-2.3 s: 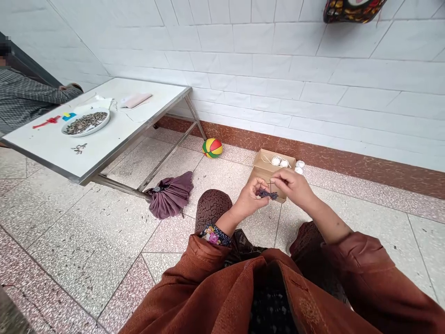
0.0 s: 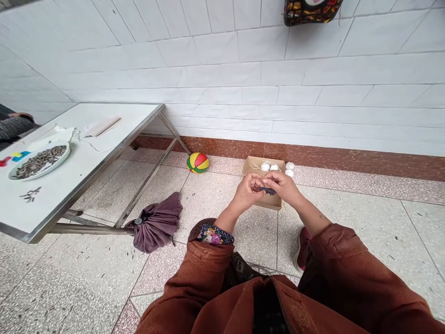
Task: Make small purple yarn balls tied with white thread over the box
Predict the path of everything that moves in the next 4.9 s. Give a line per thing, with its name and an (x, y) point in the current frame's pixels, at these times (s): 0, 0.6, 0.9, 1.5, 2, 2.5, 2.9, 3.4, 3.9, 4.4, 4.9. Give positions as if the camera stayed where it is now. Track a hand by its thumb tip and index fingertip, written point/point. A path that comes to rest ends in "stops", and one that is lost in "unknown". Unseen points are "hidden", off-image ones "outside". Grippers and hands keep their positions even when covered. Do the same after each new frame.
small purple yarn bundle: (267, 190) (258, 185) (267, 185) (270, 193) (261, 187) (257, 181) (262, 184) (263, 185) (257, 185) (254, 181) (253, 181)
left hand: (267, 192)/(260, 179) (259, 189)/(256, 178) (266, 188)/(258, 176) (268, 194)/(262, 180) (260, 189)/(255, 178) (256, 184)/(249, 174) (259, 185)/(253, 174) (259, 186)/(255, 175) (254, 188)/(254, 176) (251, 184)/(249, 172) (250, 184)/(248, 172)
right hand: (263, 179)/(263, 183) (263, 185)/(262, 189) (262, 180)/(263, 186) (267, 176)/(266, 181) (263, 184)/(260, 187) (253, 196)/(252, 200) (263, 182)/(262, 186) (264, 180)/(262, 185) (266, 180)/(264, 183) (254, 194)/(254, 199) (254, 194)/(255, 198)

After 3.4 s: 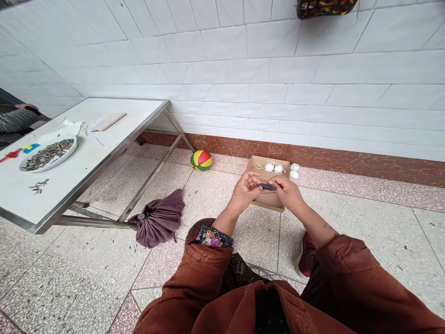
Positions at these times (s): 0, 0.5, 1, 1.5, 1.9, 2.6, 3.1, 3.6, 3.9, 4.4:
small purple yarn bundle: (268, 187) (261, 187) (258, 182) (257, 182) (263, 189) (266, 186) (267, 191) (258, 181) (267, 191) (260, 184)
left hand: (263, 189)/(259, 176) (258, 190)/(258, 177) (255, 186)/(253, 173) (254, 185)/(252, 173) (259, 192)/(262, 181) (267, 189)/(263, 185) (269, 194)/(265, 189) (259, 185)/(255, 181) (268, 194)/(263, 190) (262, 187)/(256, 184)
right hand: (269, 182)/(267, 187) (270, 182)/(268, 185) (257, 197)/(257, 201) (258, 196)/(258, 200) (271, 180)/(268, 186) (265, 183)/(265, 191) (269, 183)/(268, 187) (259, 196)/(256, 196) (266, 182)/(266, 187) (258, 197)/(256, 199)

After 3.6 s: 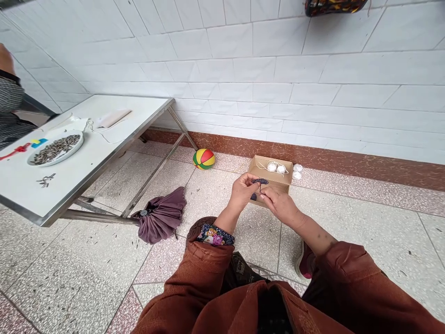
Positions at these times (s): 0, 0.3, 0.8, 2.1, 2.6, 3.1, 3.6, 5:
small purple yarn bundle: (261, 181) (270, 191) (263, 184) (268, 189) (274, 193) (263, 184) (271, 192) (271, 190)
left hand: (261, 185)/(258, 180) (271, 194)/(266, 190) (264, 187)/(259, 183) (271, 193)/(264, 189) (270, 193)/(263, 186) (258, 186)/(254, 180) (267, 193)/(262, 184) (267, 192)/(264, 180)
right hand: (262, 195)/(258, 196) (269, 182)/(269, 187) (260, 196)/(259, 199) (268, 184)/(266, 186) (267, 185)/(268, 187) (261, 196)/(260, 198) (272, 180)/(271, 185) (274, 180)/(271, 183)

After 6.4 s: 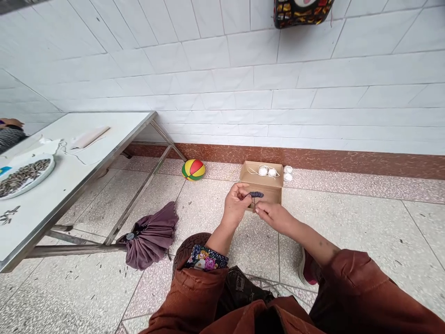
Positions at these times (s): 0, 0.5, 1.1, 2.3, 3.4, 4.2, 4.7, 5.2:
small purple yarn bundle: (255, 195) (265, 198) (254, 194) (264, 199) (254, 195) (256, 198) (256, 192) (266, 200)
left hand: (252, 196)/(248, 186) (261, 201)/(259, 190) (260, 195)/(255, 194) (265, 204)/(257, 199) (258, 198)/(255, 195) (258, 202)/(255, 189) (256, 196)/(252, 183) (265, 205)/(260, 185)
right hand: (256, 208)/(256, 214) (262, 203)/(264, 202) (261, 208)/(263, 202) (265, 195)/(262, 199) (261, 205)/(258, 208) (263, 202)/(261, 205) (257, 207)/(255, 211) (264, 195)/(263, 199)

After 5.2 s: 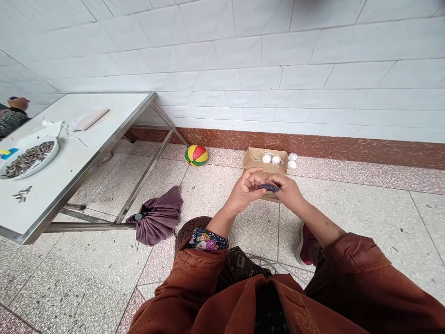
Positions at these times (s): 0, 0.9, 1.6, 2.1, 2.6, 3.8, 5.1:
small purple yarn bundle: (268, 187) (261, 181) (268, 185) (261, 181) (269, 191) (258, 178) (268, 179)
left hand: (268, 192)/(263, 172) (259, 185)/(257, 173) (265, 187)/(259, 183) (259, 184)/(254, 182) (267, 191)/(260, 179) (256, 179)/(248, 170) (264, 185)/(261, 178)
right hand: (267, 182)/(265, 186) (258, 194)/(257, 199) (264, 184)/(263, 187) (259, 191)/(257, 195) (264, 182)/(265, 187) (264, 186)/(263, 189) (267, 178)/(265, 185)

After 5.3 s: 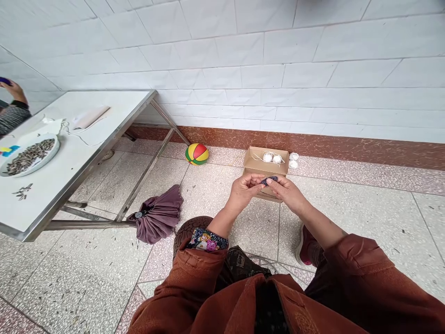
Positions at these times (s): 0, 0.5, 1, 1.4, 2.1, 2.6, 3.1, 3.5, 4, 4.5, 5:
small purple yarn bundle: (270, 180) (272, 184) (271, 184) (269, 185) (265, 185) (258, 179) (259, 182) (261, 182) (271, 193) (263, 182) (258, 182)
left hand: (266, 187)/(264, 178) (268, 192)/(268, 183) (272, 193)/(270, 183) (273, 197)/(265, 187) (267, 192)/(266, 179) (262, 183)/(256, 176) (265, 188)/(260, 181) (267, 187)/(261, 182) (274, 196)/(268, 191) (265, 186)/(262, 178) (261, 185)/(259, 180)
right hand: (267, 179)/(267, 188) (268, 183)/(267, 191) (264, 187)/(266, 192) (264, 191)/(268, 192) (265, 186)/(266, 187) (266, 184)/(264, 186) (265, 190)/(262, 192) (264, 190)/(262, 192) (268, 181)/(270, 185) (268, 184)/(265, 186) (262, 197)/(261, 200)

